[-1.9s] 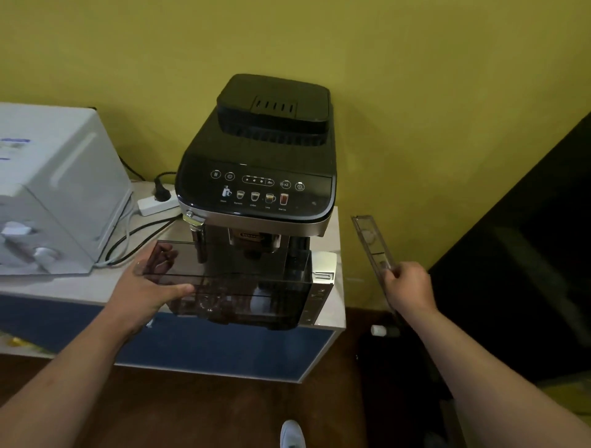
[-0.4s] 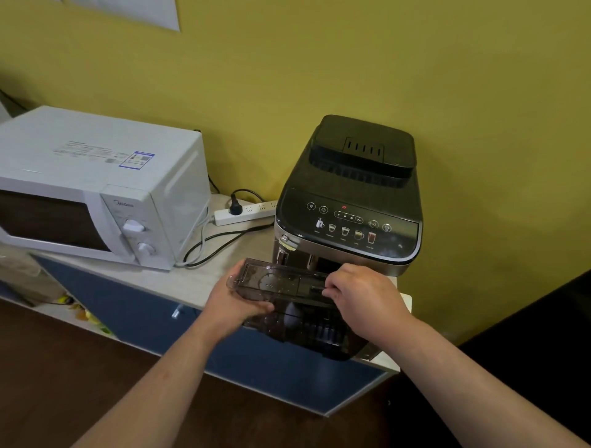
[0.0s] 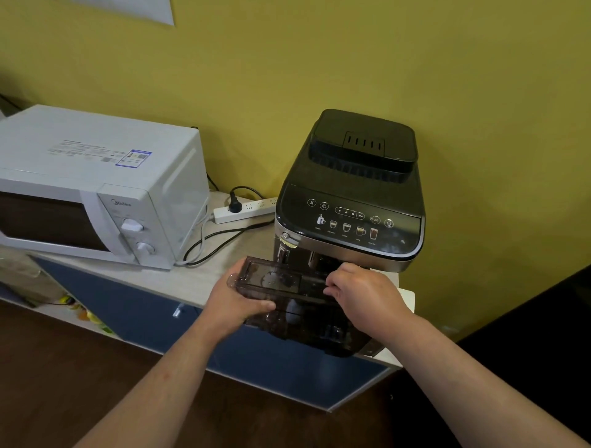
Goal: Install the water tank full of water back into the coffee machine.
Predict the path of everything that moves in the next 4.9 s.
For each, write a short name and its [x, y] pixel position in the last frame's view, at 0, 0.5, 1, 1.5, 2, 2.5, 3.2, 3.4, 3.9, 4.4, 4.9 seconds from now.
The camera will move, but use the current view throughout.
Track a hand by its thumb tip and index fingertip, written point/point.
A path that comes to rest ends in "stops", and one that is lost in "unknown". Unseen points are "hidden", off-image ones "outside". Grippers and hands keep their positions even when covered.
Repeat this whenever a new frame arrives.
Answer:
clear water tank with silver front: [307, 312] [310, 312] [315, 311] [316, 312] [324, 320] [337, 375] [392, 416] [387, 404] [380, 379] [377, 361] [382, 359]
clear plastic tank lid: [299, 285] [303, 286] [309, 288] [310, 287] [316, 297] [337, 344] [401, 382] [398, 375] [388, 355] [385, 339] [389, 336]
left hand: [274, 309]/[266, 269] [274, 309]/[267, 273] [272, 311]/[267, 274] [270, 313]/[265, 274] [268, 316]/[265, 278] [278, 336]/[284, 297] [391, 321]/[375, 300] [388, 314]/[373, 298] [381, 299]/[374, 296] [379, 287]/[374, 292] [382, 287]/[380, 292]
right hand: [322, 283]/[324, 285] [350, 316]/[356, 286] [371, 320]/[370, 276] [395, 348]/[390, 297] [395, 360]/[389, 314] outside/[404, 416] outside outside outside [338, 437]/[387, 435] [343, 434]/[392, 431]

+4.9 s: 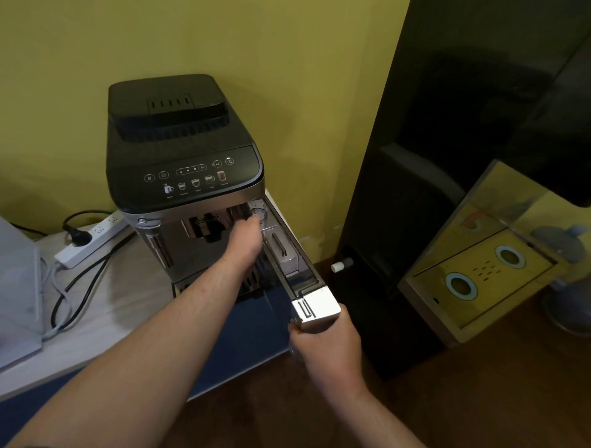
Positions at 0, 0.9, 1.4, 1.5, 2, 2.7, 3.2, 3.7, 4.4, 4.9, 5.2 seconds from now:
clear water tank with silver front: [285, 264] [286, 257] [281, 256] [280, 256] [276, 261] [280, 259] [279, 253] [274, 257] [281, 251] [280, 252] [279, 258]
clear plastic tank lid: [281, 246] [281, 240] [275, 237] [275, 238] [271, 241] [275, 239] [273, 232] [268, 235] [274, 230] [273, 232] [271, 238]
left hand: [258, 216]/[263, 223] [258, 207]/[261, 219] [256, 208]/[259, 217] [258, 211]/[263, 215] [259, 218]/[268, 216] [258, 211]/[260, 219] [278, 243]/[275, 241] [277, 259]/[273, 251] [285, 253]/[281, 248] [283, 256]/[278, 248] [280, 259]/[274, 253]
right hand: [284, 329]/[312, 301] [289, 317]/[313, 291] [280, 311]/[306, 286] [277, 311]/[304, 286] [267, 318]/[296, 294] [278, 315]/[305, 289] [285, 315]/[302, 284] [273, 322]/[295, 290] [288, 315]/[306, 282] [287, 319]/[304, 286] [283, 326]/[303, 292]

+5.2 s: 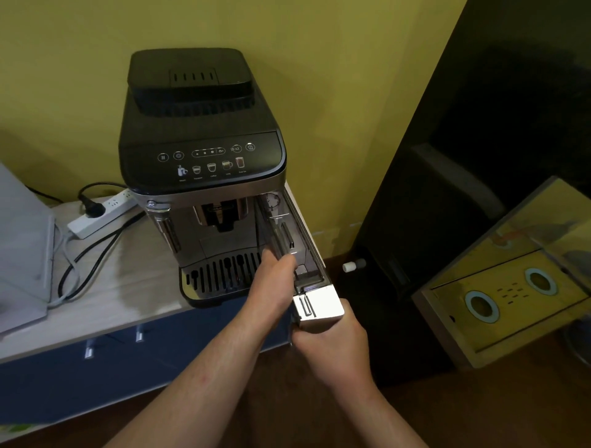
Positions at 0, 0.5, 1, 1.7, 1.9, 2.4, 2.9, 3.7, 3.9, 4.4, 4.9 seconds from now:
clear water tank with silver front: [293, 259] [299, 270] [289, 257] [290, 254] [293, 255] [293, 260] [290, 250] [278, 245] [278, 242] [278, 237] [291, 234]
clear plastic tank lid: [286, 236] [294, 247] [285, 235] [285, 232] [287, 233] [289, 238] [285, 230] [270, 226] [271, 224] [270, 216] [282, 207]
left hand: [293, 260]/[288, 251] [300, 278]/[296, 261] [289, 261]/[286, 251] [287, 255]/[278, 250] [297, 247]/[280, 247] [322, 318]/[278, 276] [319, 299]/[265, 268] [322, 284]/[277, 248] [318, 278]/[277, 246] [318, 269]/[271, 237] [293, 261]/[269, 235]
right hand: [288, 334]/[315, 299] [293, 351]/[322, 313] [281, 329]/[309, 296] [280, 329]/[302, 296] [294, 332]/[302, 292] [303, 334]/[293, 299] [320, 300]/[312, 304] [278, 203]/[262, 220] [277, 202]/[267, 215] [282, 193]/[268, 198] [287, 308]/[291, 234]

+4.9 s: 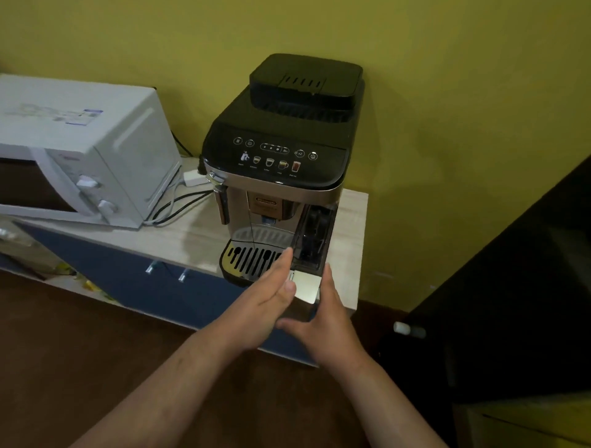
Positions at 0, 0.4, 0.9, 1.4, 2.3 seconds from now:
clear water tank with silver front: [311, 254] [309, 254] [312, 248] [316, 235] [318, 228]
clear plastic tank lid: [314, 224] [315, 221] [317, 219] [320, 213] hidden
left hand: [295, 279]/[291, 244] [248, 185]/[217, 144] [245, 187]/[226, 151] stops
right hand: [271, 321]/[314, 254] [284, 293]/[308, 251] [287, 280]/[312, 242] [297, 252]/[319, 220] [313, 224]/[325, 200]

